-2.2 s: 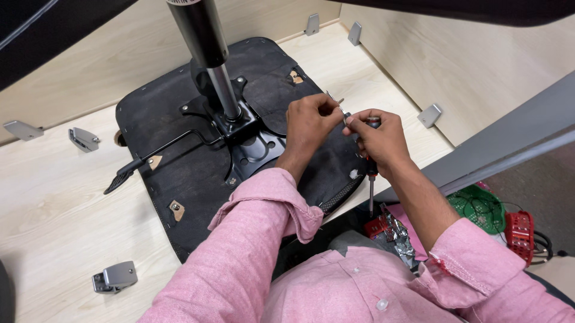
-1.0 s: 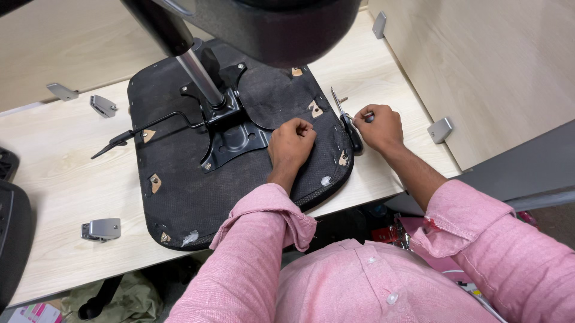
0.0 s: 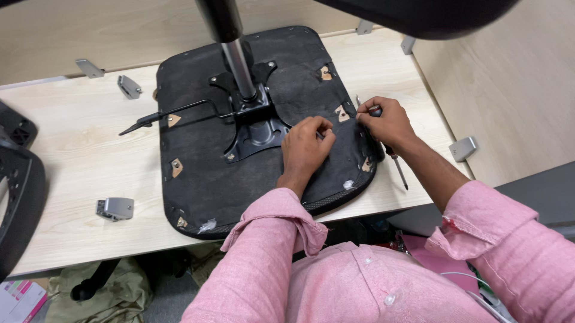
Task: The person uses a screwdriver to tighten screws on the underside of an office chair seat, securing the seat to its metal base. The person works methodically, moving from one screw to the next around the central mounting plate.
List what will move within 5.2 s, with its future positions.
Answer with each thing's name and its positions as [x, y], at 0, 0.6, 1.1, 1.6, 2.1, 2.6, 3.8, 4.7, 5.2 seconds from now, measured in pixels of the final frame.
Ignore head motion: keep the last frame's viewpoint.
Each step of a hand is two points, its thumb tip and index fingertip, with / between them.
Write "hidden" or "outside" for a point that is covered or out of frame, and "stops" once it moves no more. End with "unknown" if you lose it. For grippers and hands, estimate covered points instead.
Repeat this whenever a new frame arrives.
red and black screwdriver: [390, 149] [273, 125] [191, 108] [183, 108] [173, 100] [166, 109] [165, 104] [166, 106] [170, 103]
small metal screw: [230, 156] [230, 156] [210, 145] hidden hidden hidden hidden hidden [221, 144]
left hand: [329, 132]/[328, 129] [214, 139]/[214, 135] [207, 147]/[206, 137] [214, 146]/[209, 143] [221, 144]/[213, 143] [221, 144]/[211, 143] [218, 143]/[213, 138] [216, 145]/[213, 137] [219, 148]/[216, 143]
right hand: [361, 119]/[362, 116] [261, 108]/[265, 84] [184, 90]/[190, 75] [186, 97]/[169, 69] [169, 95]/[150, 57] [144, 83]/[156, 96] [166, 97]/[152, 76] [160, 108]/[159, 85] [175, 94]/[167, 73]

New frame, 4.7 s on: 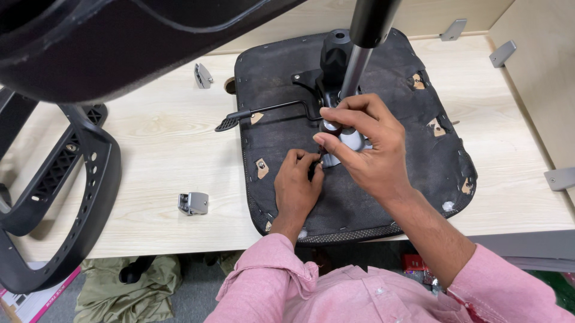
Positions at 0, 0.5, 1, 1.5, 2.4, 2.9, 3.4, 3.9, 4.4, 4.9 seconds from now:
right hand: [317, 136]/[322, 112] [338, 122]/[333, 99] [330, 124]/[330, 100] [334, 121]/[329, 94] [334, 121]/[333, 98] [320, 135]/[322, 113] [331, 128]/[328, 107] [331, 128]/[323, 111] [333, 129]/[328, 108] [325, 136]/[320, 113]

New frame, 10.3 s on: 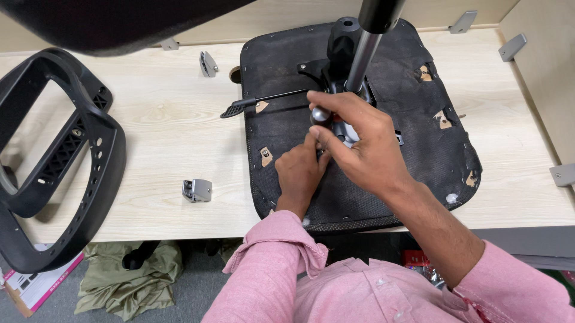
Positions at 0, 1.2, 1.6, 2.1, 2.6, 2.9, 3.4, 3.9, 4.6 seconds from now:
red and black screwdriver: [320, 126] [332, 114] [333, 121] [331, 124] stops
right hand: [314, 131]/[309, 99] [326, 122]/[333, 85] [332, 117]/[329, 89] [329, 117]/[327, 92] [338, 115]/[337, 89] [338, 114]/[335, 92] [328, 120]/[331, 98] [333, 115]/[329, 97] [334, 113]/[329, 94]

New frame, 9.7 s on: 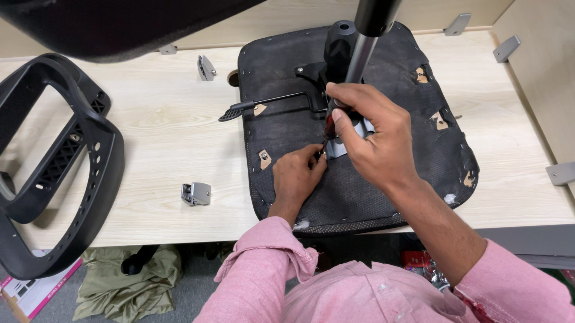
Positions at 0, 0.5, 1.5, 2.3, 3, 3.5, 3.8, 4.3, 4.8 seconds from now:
red and black screwdriver: [330, 125] [325, 128] [325, 127] [321, 123] [326, 127] [329, 129] [331, 123] [331, 122] [341, 121]
right hand: [334, 112]/[329, 89] [322, 117]/[321, 101] [330, 117]/[321, 96] [318, 111]/[316, 90] [320, 118]/[320, 99] [325, 114]/[326, 97] [335, 107]/[329, 90] [327, 118]/[328, 90] [352, 107]/[355, 80]

